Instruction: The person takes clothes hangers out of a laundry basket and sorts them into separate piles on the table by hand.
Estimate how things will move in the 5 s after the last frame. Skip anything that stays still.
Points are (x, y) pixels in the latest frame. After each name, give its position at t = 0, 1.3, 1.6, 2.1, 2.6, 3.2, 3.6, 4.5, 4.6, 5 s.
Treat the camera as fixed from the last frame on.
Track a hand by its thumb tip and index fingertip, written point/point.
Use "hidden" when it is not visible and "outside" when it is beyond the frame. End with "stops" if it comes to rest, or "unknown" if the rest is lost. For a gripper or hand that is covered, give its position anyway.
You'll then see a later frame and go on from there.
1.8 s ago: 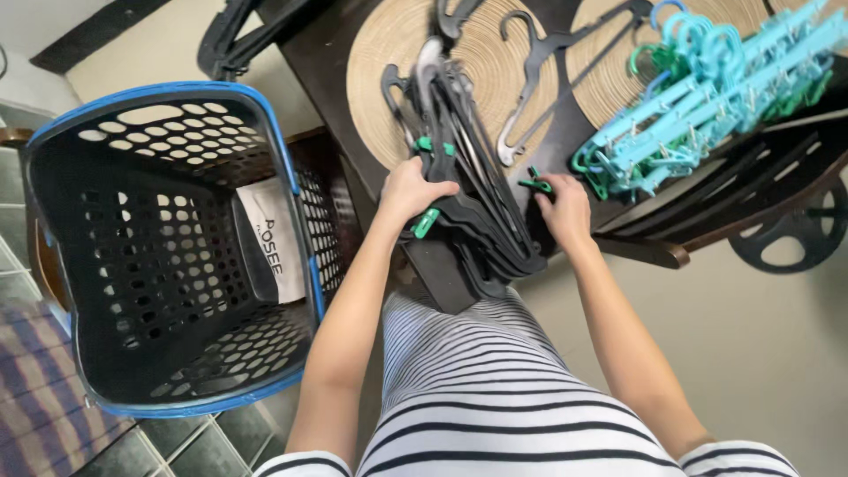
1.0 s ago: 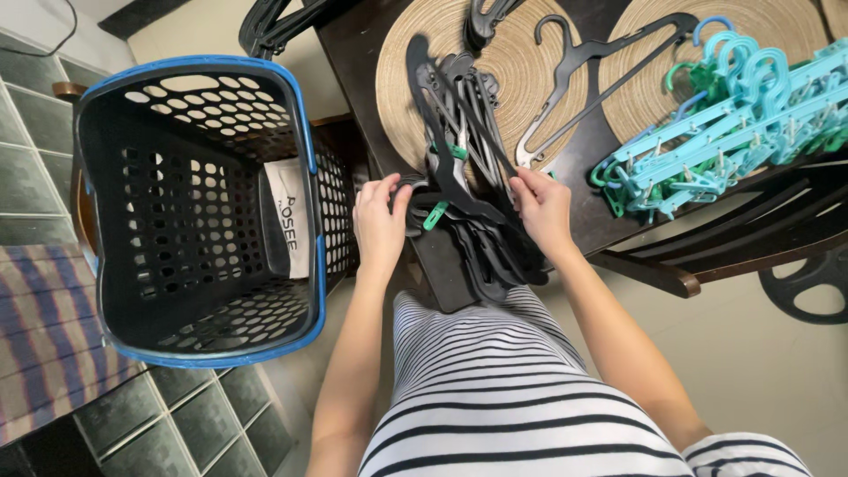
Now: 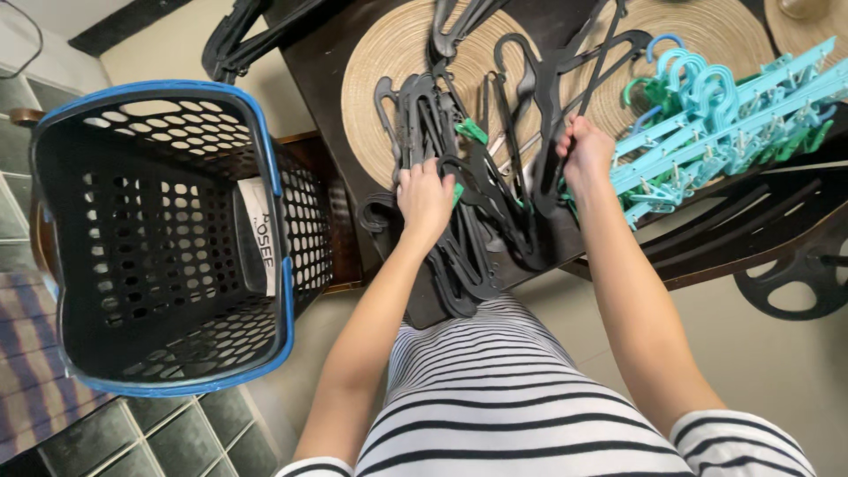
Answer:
stack of black hangers: (435, 199) (428, 195) (428, 195) (428, 195) (428, 195) (428, 195) (428, 195) (428, 195) (428, 195) (426, 182)
black hanger with green clothespin: (488, 166) (578, 131) (540, 107) (346, 55) (353, 83) stops
black hanger with green clothespin: (484, 201) (484, 201) (473, 212) (462, 222) (469, 180) (340, 58) (346, 79) (344, 85) stops
black plastic hanger: hidden hidden hidden hidden hidden (450, 193) (452, 191) (569, 89) (571, 84) (562, 83)
left hand: (451, 176)/(434, 159) (478, 198)/(473, 169) (482, 203)/(496, 182) (306, 138)/(306, 113) (339, 150)/(343, 142) (312, 151)/(313, 130) (342, 157)/(332, 143) (500, 213)/(502, 205) (506, 206)/(508, 198) (472, 219)/(472, 213)
right hand: (577, 118)/(570, 119) (590, 169)/(582, 168) (555, 153)/(547, 150) (500, 184)/(502, 163) (508, 171)/(506, 163) (461, 184)/(467, 164) (458, 205)/(472, 195) (555, 135)/(567, 130) (539, 149)/(564, 126) (523, 213)/(541, 193)

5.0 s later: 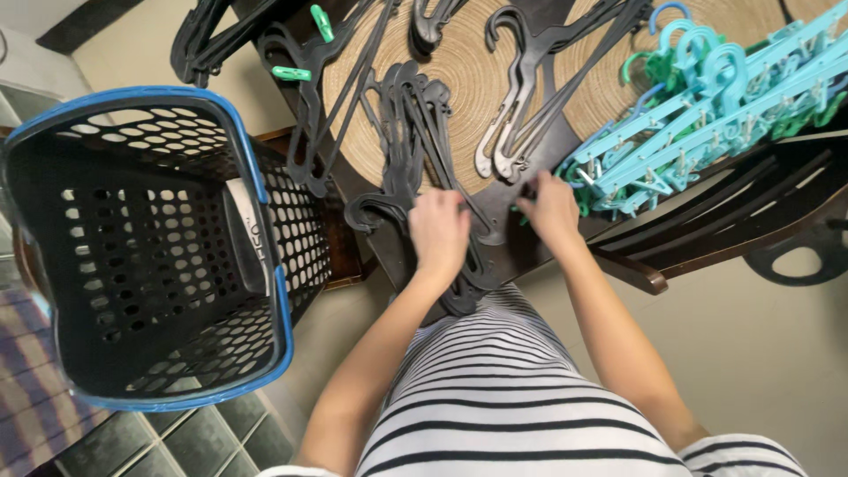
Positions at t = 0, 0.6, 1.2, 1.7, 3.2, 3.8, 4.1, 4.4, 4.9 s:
stack of black hangers: (417, 179) (420, 195) (420, 195) (421, 192) (426, 205) (413, 197) (419, 185) (409, 192) (528, 97)
black plastic hanger: hidden (436, 196) (533, 90) (543, 82) hidden hidden hidden hidden hidden
black plastic hanger: hidden hidden hidden (484, 130) (533, 85) (533, 85) (533, 85) (533, 85) hidden
left hand: (467, 216)/(467, 209) (419, 220)/(397, 212) (433, 227)/(417, 242) (432, 205)/(419, 214) (423, 228)/(399, 219) (417, 225)/(391, 225) (427, 222)/(397, 225) (419, 226)/(420, 224) (512, 132)/(509, 138)
right hand: (521, 203)/(539, 181) (458, 216)/(469, 208) (521, 139)/(537, 148) (495, 160)/(490, 168) (485, 177)/(485, 174) (448, 189)/(461, 185) (440, 206)/(465, 198) (446, 204)/(458, 225) (554, 124)/(538, 127)

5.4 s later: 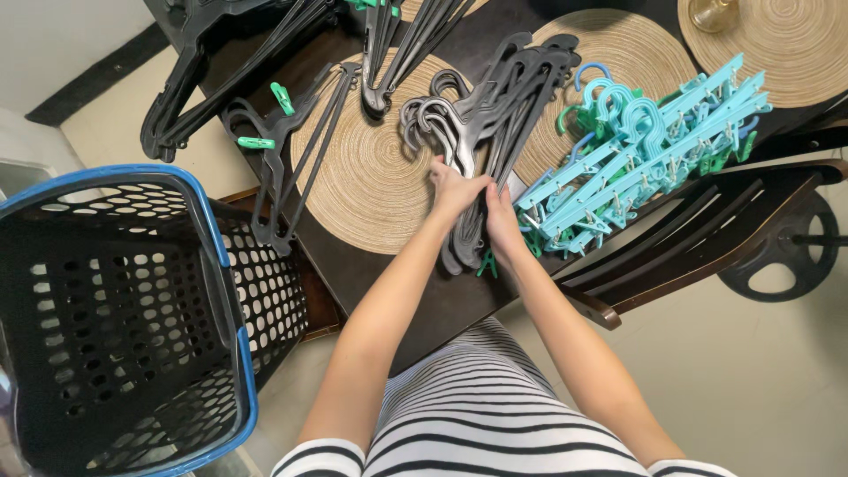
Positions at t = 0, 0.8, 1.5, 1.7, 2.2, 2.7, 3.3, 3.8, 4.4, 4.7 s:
stack of black hangers: (493, 139) (403, 189) (389, 250) (387, 253) (412, 251) (412, 221) (418, 217) stops
white POSEE bag: (226, 297) (226, 297) (226, 297) (226, 297) (226, 297) (226, 297) (226, 297) (266, 276) (121, 333) (100, 370)
left hand: (487, 179)/(437, 158) (366, 249)/(342, 213) (425, 249)/(380, 209) (425, 240)/(378, 206) (389, 284)/(366, 257) (400, 249)/(368, 236) (204, 313)/(197, 313) (270, 309)/(239, 311) (142, 342)/(136, 331) (84, 419)/(54, 382)
right hand: (493, 186)/(489, 177) (465, 196)/(529, 157) (388, 292)/(378, 208) (392, 304)/(382, 207) (439, 239)/(423, 213) (445, 203)/(420, 176) (199, 299)/(178, 289) (189, 284)/(173, 282) (150, 277)/(135, 252) (141, 264)/(149, 262)

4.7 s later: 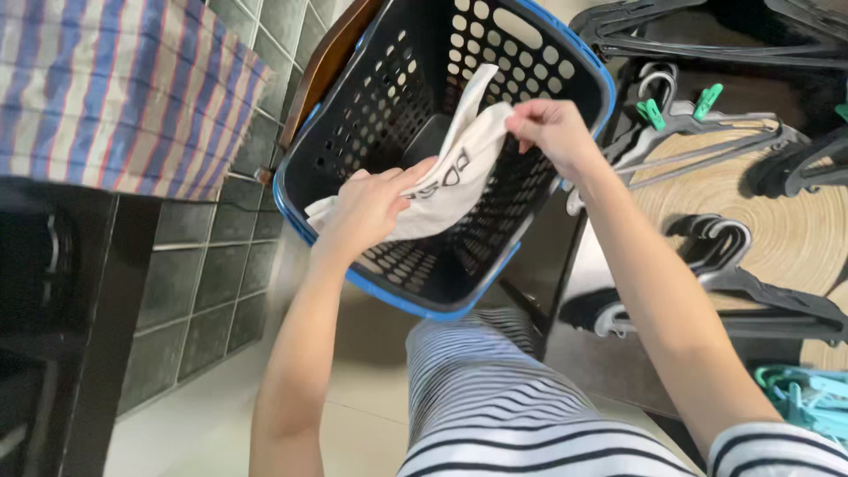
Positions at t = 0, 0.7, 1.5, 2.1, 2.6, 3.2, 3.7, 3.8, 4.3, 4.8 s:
black hanger with green clothespin: (678, 140) (678, 140) (678, 140) (678, 140) (678, 140) (681, 134) (683, 137) (695, 136) (738, 250) (719, 172)
green clothespin: (706, 377) (706, 377) (706, 377) (706, 377) (706, 377) (703, 375) (786, 377) (804, 359) (796, 252) (786, 160)
white POSEE bag: (444, 179) (455, 153) (443, 166) (452, 188) (443, 180) stops
left hand: (408, 205)/(430, 161) (400, 197)/(411, 182) (441, 232)/(448, 210) (400, 220)/(402, 208) (454, 141)/(460, 130) (628, 187)/(629, 161) (629, 182)/(620, 175) (635, 185)/(625, 183) (666, 232)/(663, 223) (651, 207)/(649, 200)
right hand: (513, 121)/(514, 124) (509, 156)/(487, 135) (499, 159)/(484, 142) (510, 128)/(509, 110) (582, 172)/(584, 154) (682, 371)/(718, 381) (779, 382)/(805, 376) (794, 369)/(826, 361) outside (841, 286)/outside

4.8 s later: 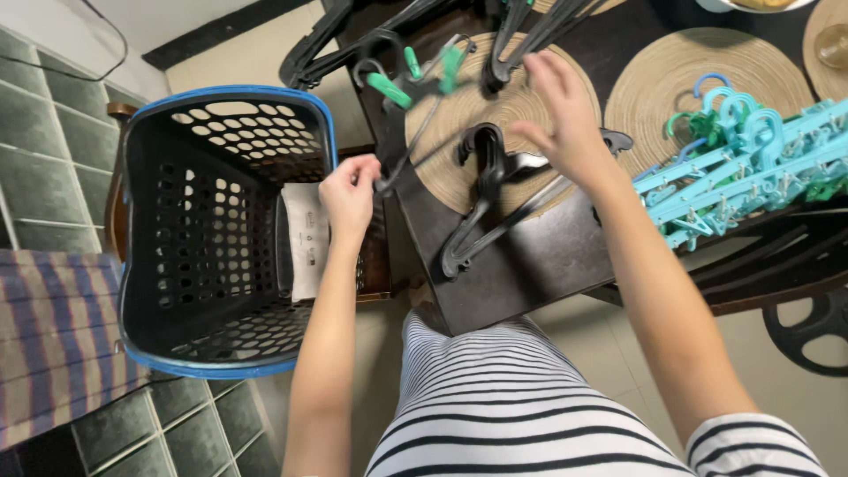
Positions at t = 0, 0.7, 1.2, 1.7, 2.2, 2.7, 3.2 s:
green clothespin: (450, 66) (425, 61) (424, 72) stops
left hand: (378, 164)/(377, 160) (427, 181)/(423, 164) (433, 229)/(404, 192) (403, 286)/(367, 246) (384, 297)/(339, 266) (420, 294)/(377, 269) (424, 297)/(379, 272)
right hand: (512, 128)/(531, 62) (584, 185)/(598, 154) (531, 224)/(548, 173) (509, 271)/(526, 216) (528, 254)/(539, 196) (564, 236)/(575, 176) (556, 231)/(565, 170)

